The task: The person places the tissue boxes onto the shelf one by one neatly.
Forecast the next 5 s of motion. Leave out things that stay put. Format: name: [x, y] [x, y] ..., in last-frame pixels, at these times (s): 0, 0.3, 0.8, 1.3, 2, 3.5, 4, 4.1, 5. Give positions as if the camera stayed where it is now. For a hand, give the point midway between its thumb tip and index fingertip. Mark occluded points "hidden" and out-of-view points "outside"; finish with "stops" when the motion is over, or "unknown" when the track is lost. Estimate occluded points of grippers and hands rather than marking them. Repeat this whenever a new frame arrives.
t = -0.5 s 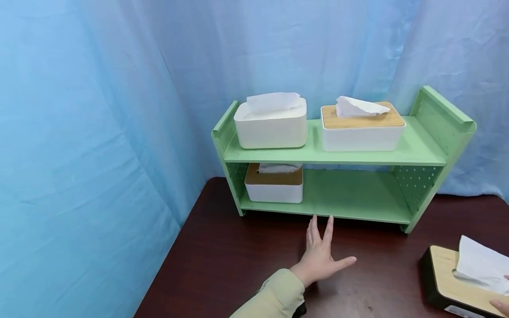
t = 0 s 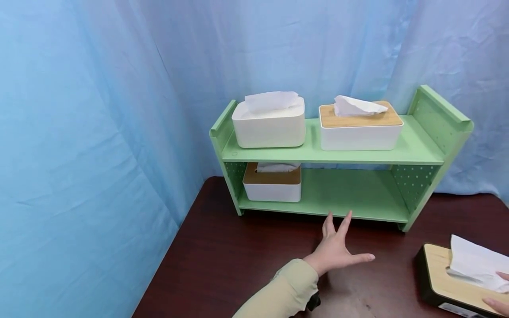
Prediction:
black tissue box with light wooden lid: hidden [447, 276] [408, 260] [379, 256] [370, 256] [351, 218] [350, 217] [351, 215] [352, 205]
left hand: [364, 232] [374, 240] [378, 252] [369, 254] [357, 256] [336, 222] [335, 218] [335, 216] [335, 206]

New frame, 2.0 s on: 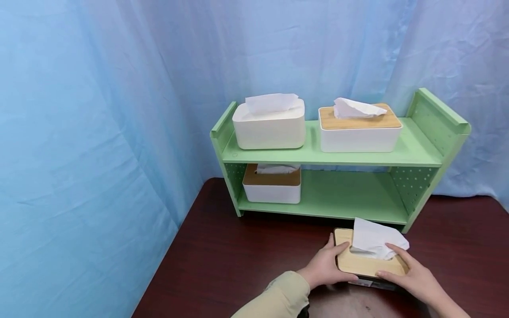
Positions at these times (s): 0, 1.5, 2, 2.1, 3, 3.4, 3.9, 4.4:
black tissue box with light wooden lid: [369, 257] [351, 220] [350, 219] [351, 216] [352, 207] [352, 207] [352, 206] [353, 197]
left hand: [356, 257] [335, 223] [334, 220] [335, 218] [334, 207] [338, 228] unknown
right hand: [385, 255] [366, 222] [365, 219] [365, 217] [375, 207] [376, 226] [369, 235] [368, 226]

